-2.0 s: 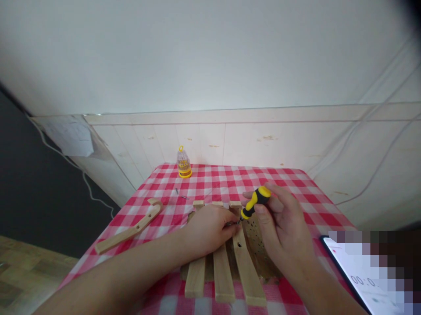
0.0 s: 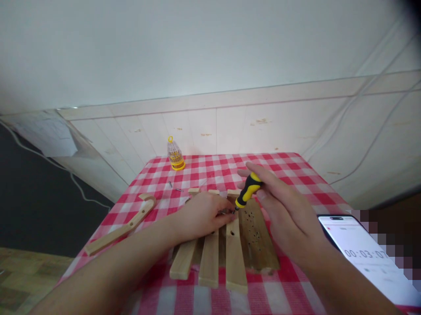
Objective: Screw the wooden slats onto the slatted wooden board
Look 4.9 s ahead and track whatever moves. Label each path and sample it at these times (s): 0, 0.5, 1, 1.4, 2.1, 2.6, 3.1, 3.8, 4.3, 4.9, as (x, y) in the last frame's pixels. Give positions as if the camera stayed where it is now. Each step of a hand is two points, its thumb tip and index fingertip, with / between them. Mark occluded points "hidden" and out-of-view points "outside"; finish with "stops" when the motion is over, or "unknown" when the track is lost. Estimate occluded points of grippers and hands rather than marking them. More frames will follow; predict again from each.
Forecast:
yellow and black screwdriver: (247, 192) (248, 189) (247, 188) (250, 187) (251, 184) (252, 184) (251, 187) (247, 190) (243, 193) (240, 192)
left hand: (234, 217)/(232, 218) (232, 237)/(238, 218) (227, 218)/(234, 220) (226, 212)/(230, 212) (224, 212)/(223, 214) (226, 217)/(225, 218) (225, 217)/(226, 219) (232, 218)/(228, 220) stops
right hand: (258, 193)/(244, 167) (251, 191)/(246, 164) (251, 189)/(245, 171) (252, 187)/(251, 169) (253, 183)/(252, 166) (253, 186)/(252, 167) (252, 188)/(252, 169) (257, 193)/(243, 174) (249, 197)/(236, 181) (245, 199)/(240, 180)

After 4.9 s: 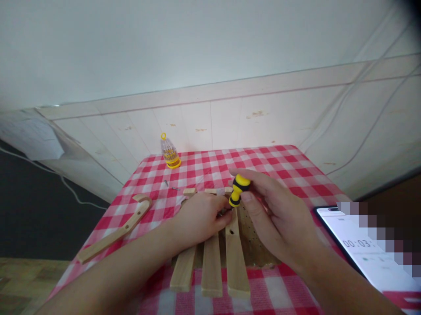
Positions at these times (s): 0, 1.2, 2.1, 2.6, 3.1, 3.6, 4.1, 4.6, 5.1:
yellow and black screwdriver: (237, 191) (245, 196) (243, 190) (245, 187) (242, 184) (242, 185) (243, 181) (244, 185) (238, 184)
right hand: (244, 198)/(237, 178) (236, 203)/(242, 187) (246, 195)/(236, 173) (246, 188)/(244, 173) (240, 189)/(238, 179) (237, 193)/(232, 195) (234, 193)/(235, 195) (229, 199)/(240, 190) (237, 193)/(233, 191)

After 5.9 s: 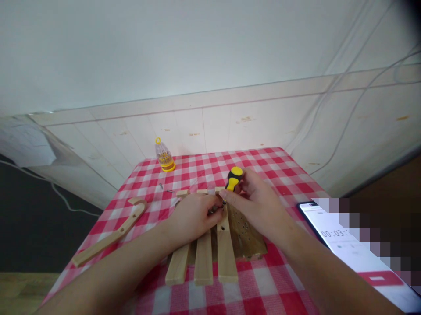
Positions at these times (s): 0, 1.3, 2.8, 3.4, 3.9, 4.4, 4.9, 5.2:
yellow and black screwdriver: (233, 181) (220, 186) (228, 186) (227, 183) (225, 183) (230, 183) (228, 185) (225, 183)
right hand: (221, 192)/(227, 186) (219, 195)/(219, 192) (223, 194)/(221, 192) (225, 192)/(221, 190) (226, 190)/(221, 185) (225, 189)/(225, 193) (233, 186)/(222, 185) (229, 188)/(221, 189)

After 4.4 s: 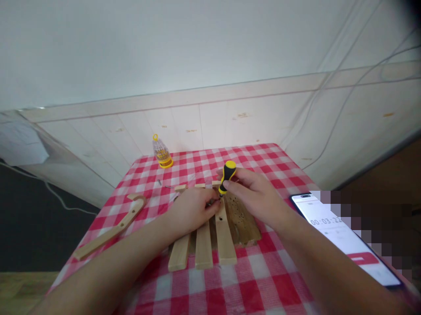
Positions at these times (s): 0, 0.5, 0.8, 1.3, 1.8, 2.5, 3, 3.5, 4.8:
right hand: (222, 182)/(222, 186) (229, 179)/(219, 178) (226, 181)/(218, 182) (222, 184)/(220, 185) (219, 186)/(219, 190) (216, 186)/(227, 183) (220, 184)/(220, 172) (218, 189)/(220, 183) (215, 186)/(222, 184)

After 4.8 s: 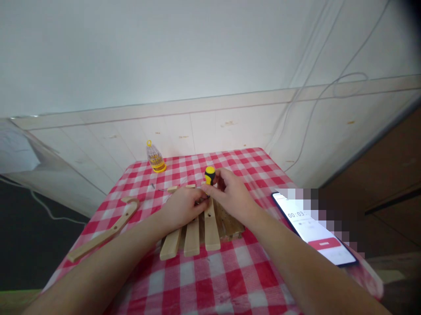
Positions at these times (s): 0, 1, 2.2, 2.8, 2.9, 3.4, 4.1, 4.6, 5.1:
yellow and black screwdriver: (209, 178) (210, 182) (209, 180) (212, 181) (215, 180) (213, 178) (216, 183) (217, 184) (214, 179)
right hand: (202, 185)/(209, 183) (210, 180)/(208, 172) (211, 184)/(198, 167) (211, 181)/(205, 165) (210, 180)/(213, 173) (213, 182)/(206, 164) (214, 185)/(206, 172) (212, 185)/(208, 173) (207, 181)/(215, 181)

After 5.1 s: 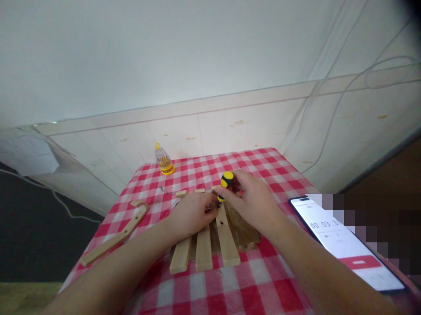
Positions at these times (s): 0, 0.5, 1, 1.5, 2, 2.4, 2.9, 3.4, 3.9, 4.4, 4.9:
wooden board with slats: (210, 227) (210, 227) (210, 226) (211, 228) (211, 229) (210, 227) (209, 229) (210, 228) (210, 229) (209, 224) (204, 214)
left hand: (210, 208)/(213, 210) (211, 208)/(211, 211) (212, 208)/(211, 210) (211, 212)/(212, 212) (211, 222)/(216, 215) (217, 228)/(222, 215) (218, 227)/(222, 214) (210, 212)/(216, 209) (210, 210)/(215, 210) (208, 205)/(216, 203) (204, 199)/(210, 199)
right hand: (219, 188)/(227, 187) (223, 193)/(218, 192) (214, 195)/(216, 189) (218, 194)/(221, 196) (215, 194)/(223, 191) (214, 195)/(224, 193) (217, 191)/(223, 193) (221, 192)/(220, 192) (218, 195)/(216, 194) (218, 189)/(219, 190) (217, 190)/(215, 188)

